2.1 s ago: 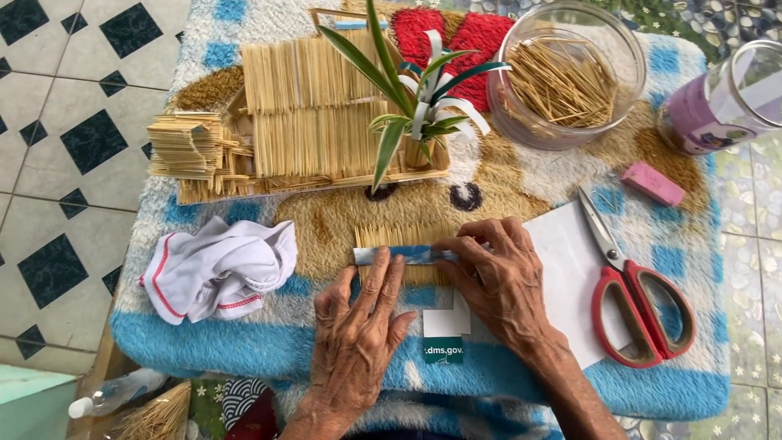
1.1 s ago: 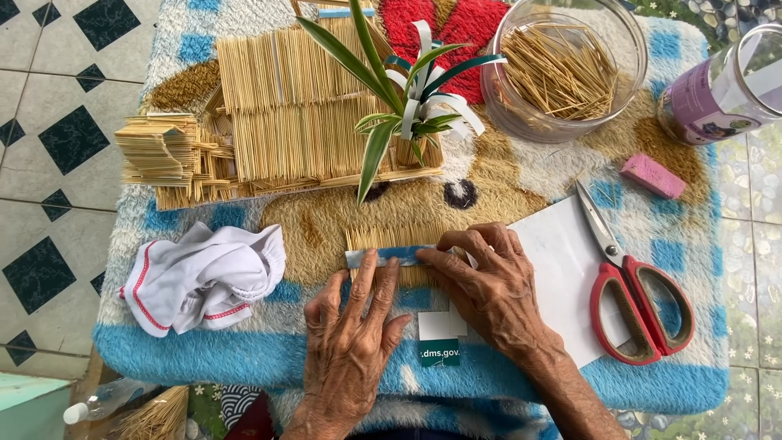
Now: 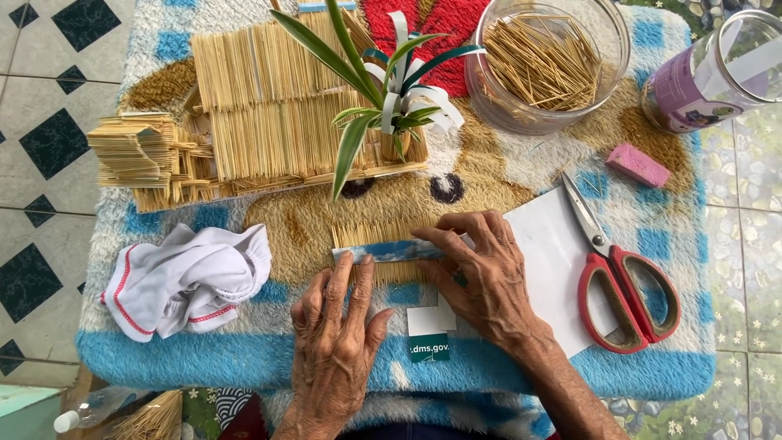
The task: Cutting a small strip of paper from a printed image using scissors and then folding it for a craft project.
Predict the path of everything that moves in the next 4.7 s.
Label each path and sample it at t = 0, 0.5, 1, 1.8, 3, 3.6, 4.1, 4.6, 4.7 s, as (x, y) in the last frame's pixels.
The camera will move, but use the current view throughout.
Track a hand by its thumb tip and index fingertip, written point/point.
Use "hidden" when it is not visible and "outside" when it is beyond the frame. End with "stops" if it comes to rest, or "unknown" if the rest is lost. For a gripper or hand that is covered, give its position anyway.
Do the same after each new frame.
blue and white printed paper strip: (386, 252) (385, 255) (438, 273) (596, 151) (560, 142) (562, 140) (569, 146) (568, 153) (565, 155)
red-handled scissors: (608, 257) (608, 257) (608, 257) (642, 265) (633, 229) (630, 220) (616, 221) stops
left hand: (393, 308)/(367, 260) (384, 306)/(370, 262) (439, 291)/(428, 253) (600, 162)/(583, 158) (573, 155)/(567, 149) (572, 156)/(564, 154) (582, 162)/(569, 162) stops
right hand: (420, 258)/(416, 227) (421, 258)/(419, 234) (468, 260)/(462, 256) (664, 317)/(667, 294) (626, 269)/(677, 218) (624, 261)/(675, 209) (618, 254)/(653, 217) (613, 257)/(648, 222) (607, 262)/(647, 221)

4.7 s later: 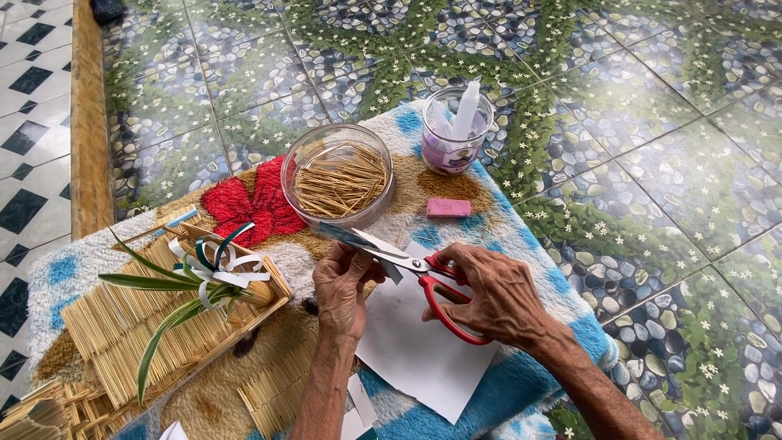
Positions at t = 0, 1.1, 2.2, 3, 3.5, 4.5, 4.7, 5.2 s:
blue and white printed paper strip: (360, 247) (356, 246) (365, 247) (370, 249) (379, 252) (383, 266) stops
right hand: (420, 308)/(435, 262) (415, 325)/(436, 264) (416, 306)/(436, 267) (427, 301)/(442, 271) stops

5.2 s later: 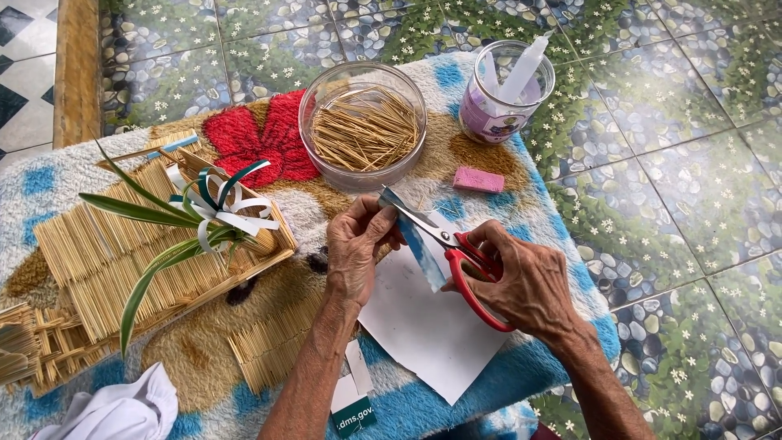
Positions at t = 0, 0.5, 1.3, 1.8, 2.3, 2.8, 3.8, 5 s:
blue and white printed paper strip: (413, 238) (419, 245) (413, 230) (416, 221) (413, 218) (409, 214) (403, 215) (443, 278)
red-handled scissors: (455, 247) (457, 247) (485, 236) (491, 234) (482, 236) (470, 238) (464, 239) (481, 245)
left hand: (396, 210)/(395, 217) (403, 212)/(402, 220) (393, 208)/(377, 196) (396, 209)/(382, 184) (395, 210)/(393, 212) (405, 216)/(402, 211) (403, 214)/(403, 217) (441, 253)/(435, 246)
right hand: (448, 280)/(469, 247) (454, 278)/(470, 248) (478, 265)/(499, 242) (484, 272)/(502, 232) (475, 274)/(497, 230) (466, 269)/(487, 227) (460, 271)/(479, 229) (464, 260)/(473, 206)

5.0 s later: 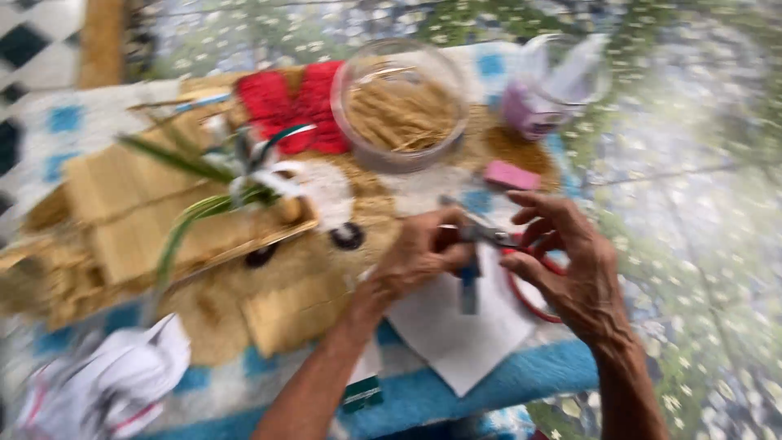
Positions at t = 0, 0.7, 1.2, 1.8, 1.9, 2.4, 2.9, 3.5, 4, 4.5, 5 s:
blue and white printed paper strip: (468, 271) (467, 246) (296, 310) (285, 316) (285, 317) (284, 316) (287, 313) (286, 314) (289, 313) (286, 319) (341, 439)
left hand: (469, 246)/(464, 238) (448, 245)/(449, 239) (263, 320)/(264, 306) (222, 337)/(222, 321) (223, 339)/(222, 322) (262, 339)/(252, 316) (257, 337)/(263, 319) (258, 335)/(261, 318) (260, 333)/(247, 316) (225, 364)/(210, 340) outside/(352, 432)
right hand: (497, 255)/(512, 201) (503, 242)/(510, 226) (334, 298)/(330, 290) (321, 306)/(322, 294) (320, 306)/(321, 294) (316, 304)/(317, 292) (337, 290)/(335, 275) (327, 299)/(325, 291) (330, 301)/(330, 291) (339, 319)/(345, 314) outside

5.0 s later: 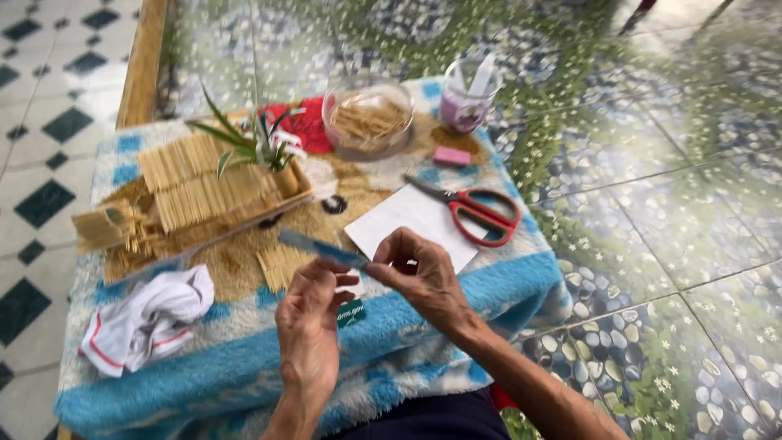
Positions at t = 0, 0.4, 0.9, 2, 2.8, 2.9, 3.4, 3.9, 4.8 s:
blue and white printed paper strip: (328, 251) (322, 274) (301, 277) (284, 298) (322, 348) (322, 347) (334, 345) (339, 319) (332, 315)
red-handled scissors: (456, 202) (456, 202) (456, 200) (443, 217) stops
left hand: (335, 273)/(336, 265) (337, 283)/(339, 275) (323, 282)/(329, 272) (315, 307)/(318, 288) (338, 350)/(328, 319) (341, 347)/(332, 328) (343, 350)/(337, 334) (344, 331)/(333, 326) (300, 325)/(296, 327)
right hand: (365, 264)/(376, 266) (362, 286)/(374, 284) (480, 221)/(487, 205) (416, 273)/(415, 238) (359, 370)/(358, 322) (358, 358)/(362, 328) (354, 350)/(363, 329) (359, 320)/(368, 310) (361, 312)/(375, 307)

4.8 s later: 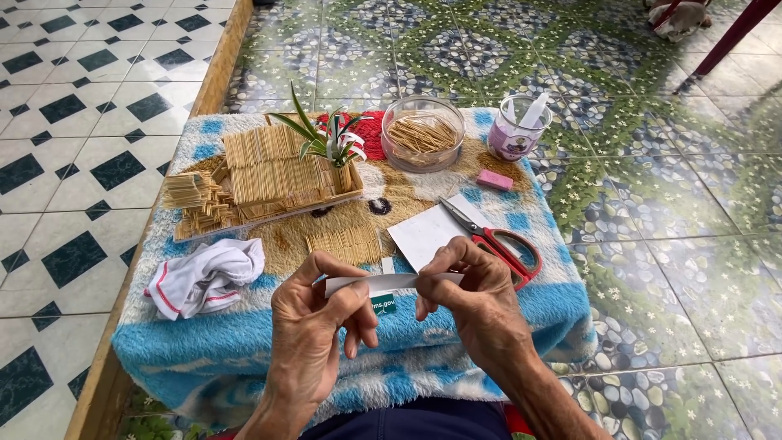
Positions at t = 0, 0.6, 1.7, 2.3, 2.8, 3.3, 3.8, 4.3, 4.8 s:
blue and white printed paper strip: (393, 281) (448, 272) (467, 265) (483, 257) (499, 249) (456, 353) (543, 352) (526, 389) (507, 431)
white cloth with red trim: (207, 276) (220, 268) outside outside (465, 334) (449, 341) (483, 341) (470, 357) (455, 374)
left hand: (366, 284)/(362, 285) (213, 286)/(189, 258) outside/(279, 424) (318, 393)/(321, 372) (446, 338)/(452, 332) (416, 352)/(442, 327) (451, 377)/(466, 329) (470, 379)/(479, 358) (469, 323)/(454, 321)
right hand: (417, 283)/(431, 280) (469, 280)/(473, 275) (486, 272)/(492, 267) (497, 263)/(501, 259) (516, 256)/(521, 254) (468, 338)/(470, 342) (547, 345)/(544, 354) unknown

